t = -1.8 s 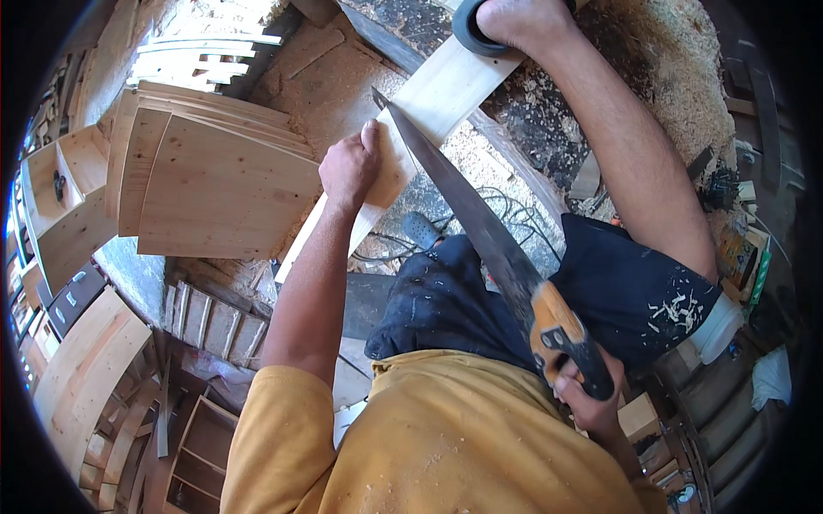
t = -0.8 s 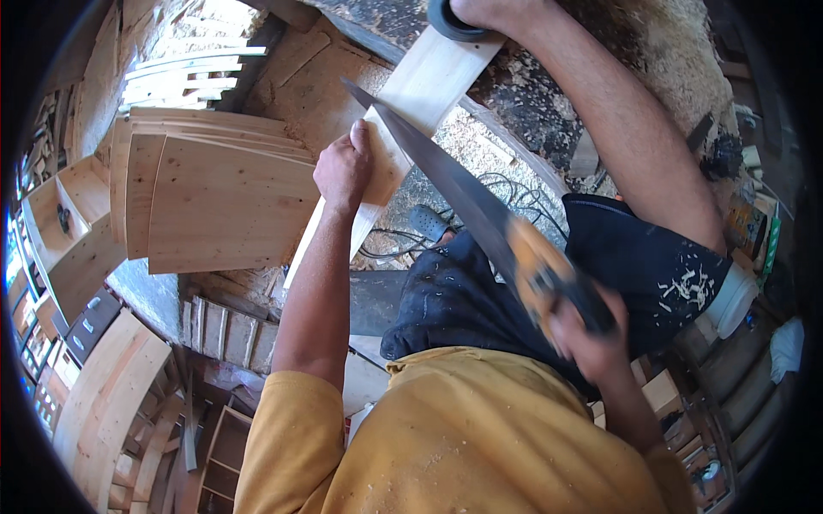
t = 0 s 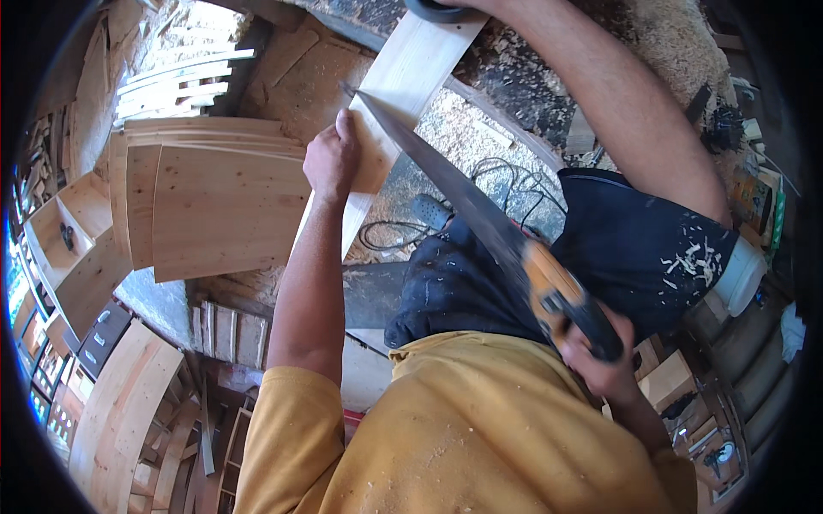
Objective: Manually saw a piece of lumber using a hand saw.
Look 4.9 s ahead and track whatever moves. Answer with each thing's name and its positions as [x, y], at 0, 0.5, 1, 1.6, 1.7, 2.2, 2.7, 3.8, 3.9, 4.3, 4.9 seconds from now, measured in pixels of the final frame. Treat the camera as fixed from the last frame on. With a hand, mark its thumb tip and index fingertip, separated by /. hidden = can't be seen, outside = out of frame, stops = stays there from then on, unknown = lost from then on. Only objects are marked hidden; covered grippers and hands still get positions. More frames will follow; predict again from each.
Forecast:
hand saw with orange and black handle: [491, 231] [492, 237] [488, 233] [443, 159] [449, 172] [445, 171] [470, 210] [480, 239] [475, 232] [477, 190] [457, 199]
short angle-cut lumber piece: [358, 180] [355, 183] [355, 182] [365, 178] [361, 179] [361, 179] [360, 179] [349, 186] [339, 195] [334, 245] [328, 301]
left hand: [349, 109]/[347, 129] [347, 111]/[347, 133] [347, 107]/[347, 131] [349, 104]/[348, 126] [350, 104]/[348, 127] [348, 106]/[348, 129] [347, 110]/[347, 132] [320, 110]/[339, 129] [301, 124]/[337, 140] [291, 187]/[316, 190] [271, 259]/[296, 257]
right hand: [551, 333]/[551, 293] [557, 345]/[557, 293] [546, 327]/[545, 283] [501, 263]/[500, 228] [508, 276]/[509, 236] [507, 281]/[506, 236] [542, 326]/[544, 278] [554, 350]/[556, 298] [560, 355]/[561, 301] [577, 358]/[578, 300] [567, 406]/[569, 366]

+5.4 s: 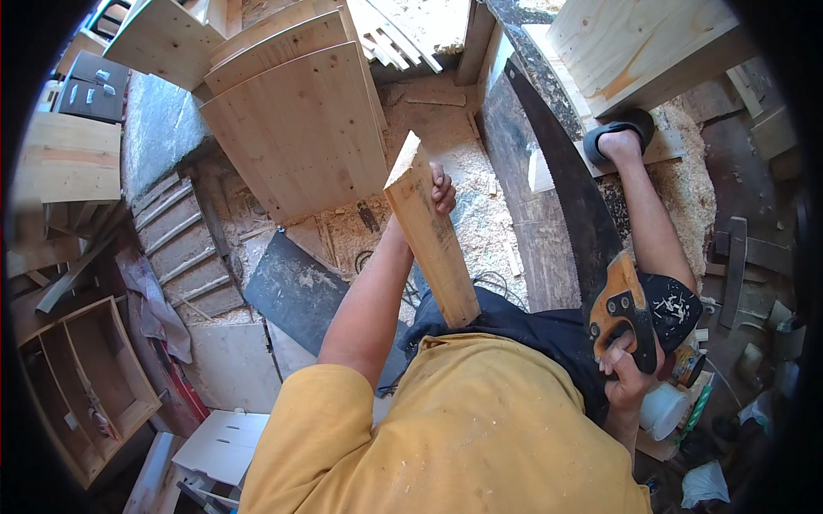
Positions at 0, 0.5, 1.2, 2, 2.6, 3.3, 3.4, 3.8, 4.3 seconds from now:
hand saw with orange and black handle: [588, 218] [613, 209] [791, 244] [628, 196] [631, 181] [647, 194] stops
short angle-cut lumber piece: [431, 234] [409, 229] [389, 258] [428, 185] [573, 126] [625, 179] [626, 180] [633, 188] [641, 207]
left hand: [403, 175]/[419, 188] [397, 168]/[416, 185] [374, 206]/[390, 212] [411, 158]/[449, 166] [580, 102]/[572, 141] [655, 156]/[647, 190] [657, 151]/[652, 187] [664, 154]/[658, 186] [661, 192]/[643, 217]
right hand: [613, 343]/[614, 322] [635, 367]/[638, 345] [789, 330]/[790, 320] [588, 219]/[611, 201] [564, 201]/[578, 186] [538, 316]/[547, 318] [540, 308]/[549, 308] [559, 324]/[566, 322] [602, 350]/[604, 364]

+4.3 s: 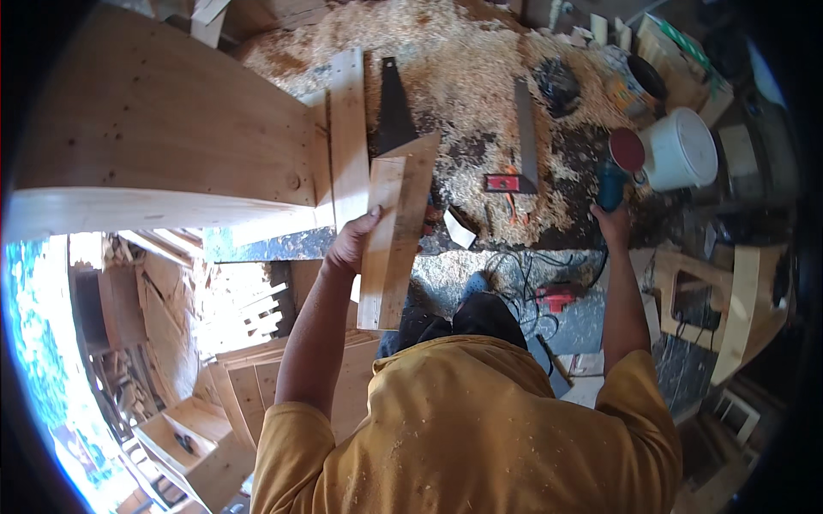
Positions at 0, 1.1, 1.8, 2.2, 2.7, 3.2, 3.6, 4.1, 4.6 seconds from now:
short angle-cut lumber piece: [397, 231] [411, 275] [459, 280] [527, 252] [471, 198] [493, 216] [510, 231] [487, 253] [469, 234]
teal angle grinder with sanding disc: [613, 177] [587, 169] [586, 126] stops
red electric planer: [556, 297] [556, 297] [556, 297] [556, 297] [556, 297] [558, 296] [538, 352] [530, 411] [487, 358]
left hand: [375, 205]/[420, 200] [406, 289]/[418, 263] [446, 318]/[451, 270] [505, 271]/[514, 249] [479, 184]/[474, 182] [477, 229]/[471, 216] [497, 274]/[494, 223] [477, 270]/[513, 254] [463, 251]/[497, 244]
right hand: [596, 208]/[614, 205] [560, 202]/[572, 193] [574, 153]/[593, 146] [596, 307]/[606, 306] [534, 344]/[531, 346] [554, 287]/[553, 288] [540, 361]/[537, 358] [509, 426]/[517, 423] [493, 387]/[490, 366]

